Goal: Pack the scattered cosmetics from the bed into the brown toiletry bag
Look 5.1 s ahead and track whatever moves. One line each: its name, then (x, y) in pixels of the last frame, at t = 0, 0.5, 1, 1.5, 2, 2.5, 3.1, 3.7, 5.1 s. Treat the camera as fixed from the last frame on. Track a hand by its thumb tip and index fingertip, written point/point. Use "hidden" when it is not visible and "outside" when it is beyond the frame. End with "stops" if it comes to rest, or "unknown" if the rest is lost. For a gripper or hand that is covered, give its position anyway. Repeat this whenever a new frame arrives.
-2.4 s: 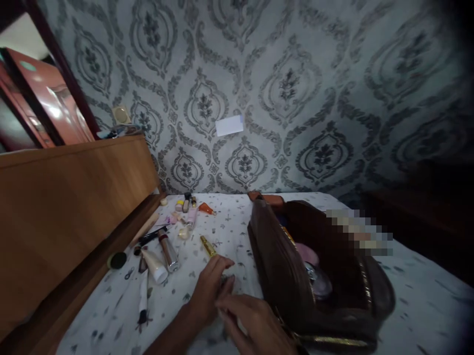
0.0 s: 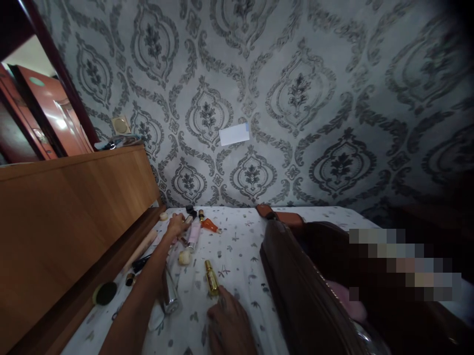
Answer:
foundation bottle with black cap: (189, 219) (189, 220) (192, 230) (190, 268) (197, 275) (199, 275) (202, 287) (199, 307) (202, 313)
left hand: (187, 223)/(184, 219) (187, 218)/(183, 216) (184, 228)/(186, 234) (185, 277)/(182, 278) (200, 294)/(198, 288) (198, 293)/(198, 282) (207, 305)/(197, 266) (186, 280)/(187, 275) (198, 290)/(193, 293)
right hand: (216, 331)/(209, 319) (217, 332)/(208, 319) (219, 330)/(207, 319) (219, 328)/(207, 303) (218, 327)/(207, 307) (215, 324)/(206, 309) (205, 322)/(203, 294) (203, 329)/(201, 323) (204, 330)/(204, 332)

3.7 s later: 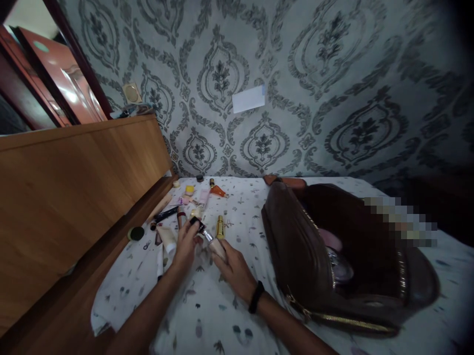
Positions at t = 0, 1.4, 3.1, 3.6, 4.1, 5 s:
foundation bottle with black cap: (210, 240) (213, 243) (214, 244) (243, 242) (340, 243) (434, 219)
left hand: (200, 222)/(201, 221) (210, 228)/(205, 233) (214, 243)/(210, 232) unknown
right hand: (213, 252)/(212, 250) (214, 253)/(214, 255) (217, 253)/(218, 250) (234, 265)/(236, 233) (327, 264)/(329, 240) (432, 217)/(438, 210)

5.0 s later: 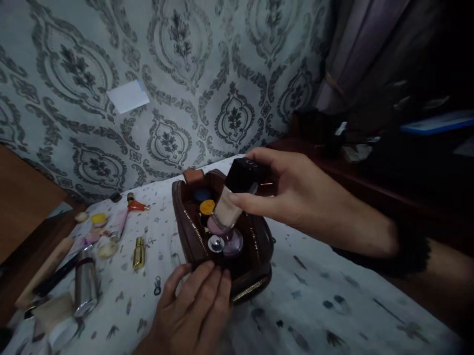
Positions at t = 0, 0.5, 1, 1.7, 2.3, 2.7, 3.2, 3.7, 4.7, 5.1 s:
foundation bottle with black cap: (235, 194) (237, 206) (237, 208) (231, 234) (227, 254) (227, 254) hidden hidden hidden hidden
left hand: (221, 297)/(231, 280) (230, 300)/(239, 287) (228, 297)/(239, 287) (225, 306)/(241, 289) (220, 309)/(238, 289) (219, 309)/(237, 289) stops
right hand: (228, 195)/(233, 187) (227, 213)/(232, 202) (222, 220)/(232, 209) (222, 247)/(229, 229) (226, 256)/(233, 248) (237, 252)/(220, 235) (242, 248)/(236, 241) (243, 246)/(243, 247) (231, 249)/(243, 248) (238, 249)/(238, 247)

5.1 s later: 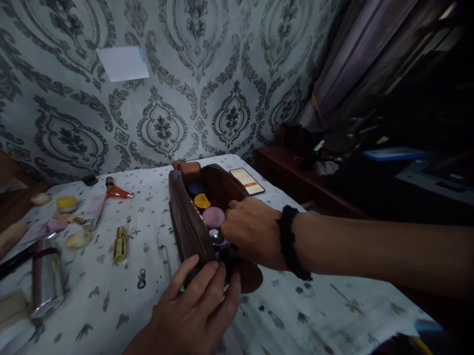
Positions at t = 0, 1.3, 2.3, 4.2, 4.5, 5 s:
left hand: (224, 302)/(239, 280) (226, 300)/(238, 279) (226, 301)/(238, 278) (114, 255)/(120, 247) (115, 244)/(110, 244) (112, 249)/(118, 231)
right hand: (238, 242)/(238, 240) (239, 229)/(232, 227) (246, 244)/(235, 234) (96, 351)/outside (104, 293)/(114, 289) (102, 298)/(116, 290)

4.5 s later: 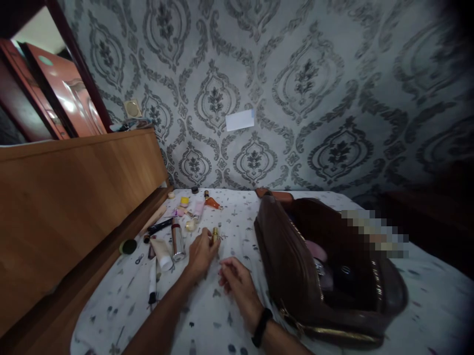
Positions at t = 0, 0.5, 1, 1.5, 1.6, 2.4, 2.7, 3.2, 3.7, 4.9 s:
slim beige tube with silver cap: hidden hidden hidden hidden hidden (191, 211) (189, 201) (217, 210) (239, 256) (238, 256)
left hand: (217, 237)/(213, 237) (214, 240)/(217, 230) (215, 239)/(217, 236) (203, 226)/(203, 221) (197, 220)/(198, 218) (191, 215)/(193, 216) (187, 198)/(184, 199) (202, 196)/(199, 193) (218, 226)/(218, 221) (211, 231)/(208, 226)
right hand: (220, 263)/(220, 266) (220, 265)/(220, 269) (219, 266)/(219, 271) (221, 265)/(220, 273) (222, 266)/(221, 273) (223, 266)/(222, 273) (224, 266)/(222, 274) (228, 265)/(222, 272) (234, 261)/(228, 272) (240, 258)/(227, 263)

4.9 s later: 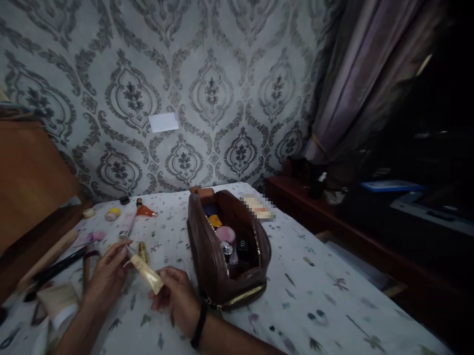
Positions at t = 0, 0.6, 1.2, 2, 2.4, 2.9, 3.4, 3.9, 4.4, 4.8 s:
slim beige tube with silver cap: (144, 270) (142, 269) (137, 268) (201, 198) (234, 200) (237, 208) (238, 215) (240, 215) (234, 213) (234, 213)
left hand: (129, 247)/(130, 241) (125, 247)/(127, 241) (126, 247)/(128, 241) (180, 176)/(171, 174) (226, 183)/(216, 181) (230, 194)/(230, 191) (231, 202)/(230, 200) (229, 196)/(231, 197) (179, 229)/(185, 229) (145, 257)/(153, 256)
right hand: (161, 266)/(153, 276) (153, 269)/(151, 277) (144, 284)/(150, 276) (159, 270)/(156, 278) (161, 270)/(156, 279) (159, 270)/(155, 278) (159, 271)/(154, 279) (161, 271)/(155, 277) (157, 278)/(154, 283) (150, 276)/(150, 281)

